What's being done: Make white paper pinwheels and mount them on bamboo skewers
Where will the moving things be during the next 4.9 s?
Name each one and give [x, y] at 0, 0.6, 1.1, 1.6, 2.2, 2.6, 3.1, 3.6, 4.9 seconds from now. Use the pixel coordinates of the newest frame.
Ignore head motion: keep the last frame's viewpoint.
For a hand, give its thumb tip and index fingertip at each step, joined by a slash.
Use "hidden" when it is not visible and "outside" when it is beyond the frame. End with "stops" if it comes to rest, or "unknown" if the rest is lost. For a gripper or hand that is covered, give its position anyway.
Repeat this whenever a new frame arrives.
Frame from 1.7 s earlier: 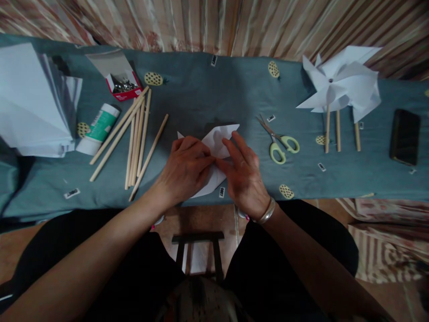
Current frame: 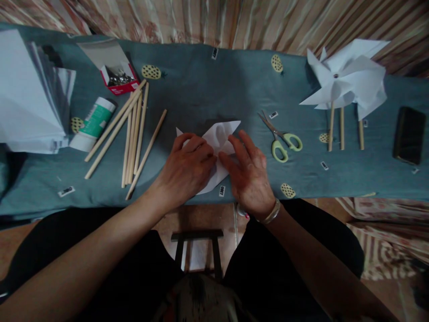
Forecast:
white paper pinwheel: [217, 156] [217, 156] [214, 156] [212, 157] [216, 158] [217, 158] [209, 155] [202, 154] hidden
left hand: [215, 163]/[214, 163] [216, 163]/[216, 164] [205, 156]/[211, 149] [175, 168]/[170, 146] [205, 166]/[207, 149] [215, 165]/[213, 148] [221, 162]/[208, 139] [208, 159]/[200, 142] unknown
right hand: [232, 167]/[214, 153] [232, 170]/[214, 156] [229, 175]/[214, 162] [225, 173]/[214, 162] [228, 173]/[215, 163] [232, 175]/[218, 165] [225, 181]/[212, 160] [218, 183]/[205, 160] [138, 106]/[135, 108]

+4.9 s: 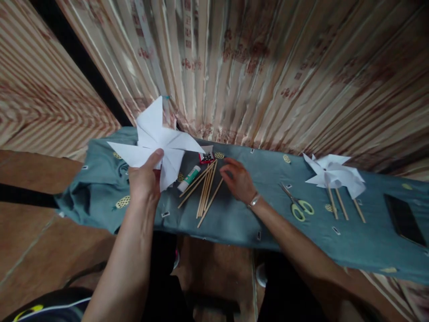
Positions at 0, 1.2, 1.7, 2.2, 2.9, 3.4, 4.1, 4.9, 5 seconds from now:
white paper pinwheel: [161, 148] [165, 147] [169, 146] [173, 146] [190, 150] [241, 175] [247, 178] stops
metal thumbtack: hidden hidden hidden hidden [233, 175] [266, 197] stops
left hand: [164, 151]/[155, 146] [168, 149]/[157, 143] [171, 150]/[160, 145] [175, 149]/[164, 147] [194, 153]/[185, 149] [245, 176]/[236, 172] [249, 179]/[241, 174] stops
right hand: [222, 172]/[219, 172] [203, 156]/[199, 155] unknown

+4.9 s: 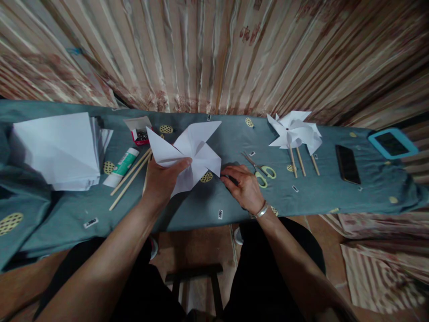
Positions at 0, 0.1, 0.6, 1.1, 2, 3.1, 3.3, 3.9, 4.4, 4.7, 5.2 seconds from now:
white paper pinwheel: [192, 158] [191, 158] [189, 158] [190, 158] [193, 161] [205, 168] [207, 172] [208, 174] stops
metal thumbtack: [222, 176] [222, 176] [227, 175] [225, 178] [226, 179] [209, 179] stops
left hand: [193, 158]/[185, 152] [192, 158]/[184, 153] [191, 159]/[181, 153] [191, 159]/[183, 153] [194, 163]/[185, 154] [205, 171]/[199, 155] [207, 174]/[201, 157] [208, 177]/[203, 159] [209, 177]/[204, 161] stops
right hand: [222, 177]/[217, 176] [221, 177]/[218, 178] [228, 177]/[225, 176] [227, 179]/[223, 177] [227, 180]/[224, 181] [214, 182]/[209, 180] [216, 181]/[212, 176] stops

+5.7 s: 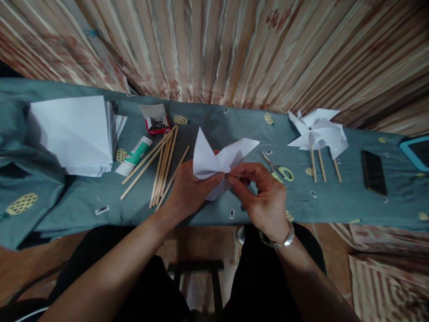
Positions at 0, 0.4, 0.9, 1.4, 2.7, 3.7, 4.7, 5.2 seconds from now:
white paper pinwheel: [223, 171] [223, 171] [224, 171] [222, 172] [226, 175] [228, 179] stops
left hand: [224, 175]/[221, 157] [223, 174]/[219, 156] [225, 174]/[219, 156] [223, 175]/[217, 157] [226, 175]/[221, 167] [228, 181]/[222, 173] [227, 183]/[222, 171] [228, 183]/[221, 178]
right hand: [231, 179]/[233, 173] [230, 180]/[232, 173] [230, 179]/[232, 173] [229, 179]/[231, 173] [245, 168]/[233, 166] [229, 184]/[226, 172] stops

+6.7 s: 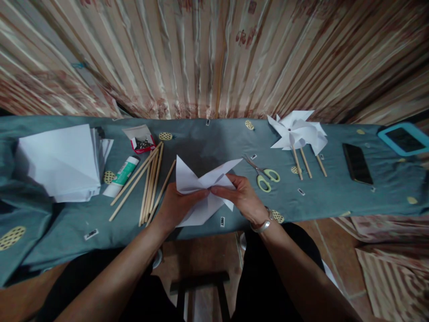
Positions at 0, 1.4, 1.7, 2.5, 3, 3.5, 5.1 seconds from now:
white paper pinwheel: [210, 188] [218, 185] [221, 188] [221, 212] [227, 216] [227, 221] [225, 220]
bamboo skewer: [161, 193] hidden [160, 200] [184, 205] [187, 211] stops
metal thumbtack: [210, 189] [220, 186] [223, 189] hidden hidden hidden hidden
left hand: [210, 191]/[206, 184] [173, 169]/[182, 164] [170, 182]/[170, 172] [202, 195]/[200, 186] [205, 204]/[209, 201] [211, 209]/[209, 209] [204, 208]/[207, 208]
right hand: [211, 191]/[208, 183] [220, 187]/[222, 185] [224, 191]/[224, 188] [229, 214]/[222, 217] [239, 216]/[228, 208] [241, 215]/[230, 208] [237, 216]/[229, 210]

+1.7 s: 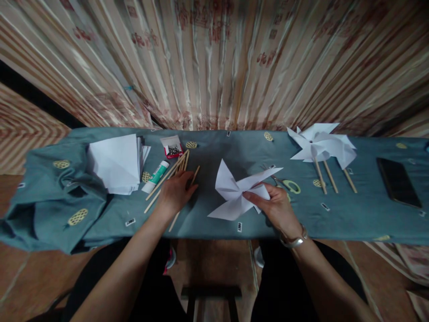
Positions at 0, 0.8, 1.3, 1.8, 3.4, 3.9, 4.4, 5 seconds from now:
white paper pinwheel: [241, 192] [242, 212] [248, 215] [249, 219] [247, 219] [245, 220] [244, 218] [242, 217]
bamboo skewer: [184, 199] [208, 203] [210, 208] [212, 209] [211, 209] [208, 208] [207, 209] [205, 208]
left hand: [193, 184]/[194, 175] [226, 196]/[222, 189] [227, 204]/[230, 202] [234, 207]/[231, 208] [227, 207]/[229, 208] [226, 207]/[228, 204] [222, 208]/[228, 205] [219, 206]/[227, 206]
right hand: [244, 194]/[244, 193] [249, 215]/[244, 216] [259, 217]/[250, 207] [261, 216]/[251, 208] [257, 217]/[250, 210] [264, 215]/[252, 210] [265, 216]/[246, 201] [255, 214]/[245, 200]

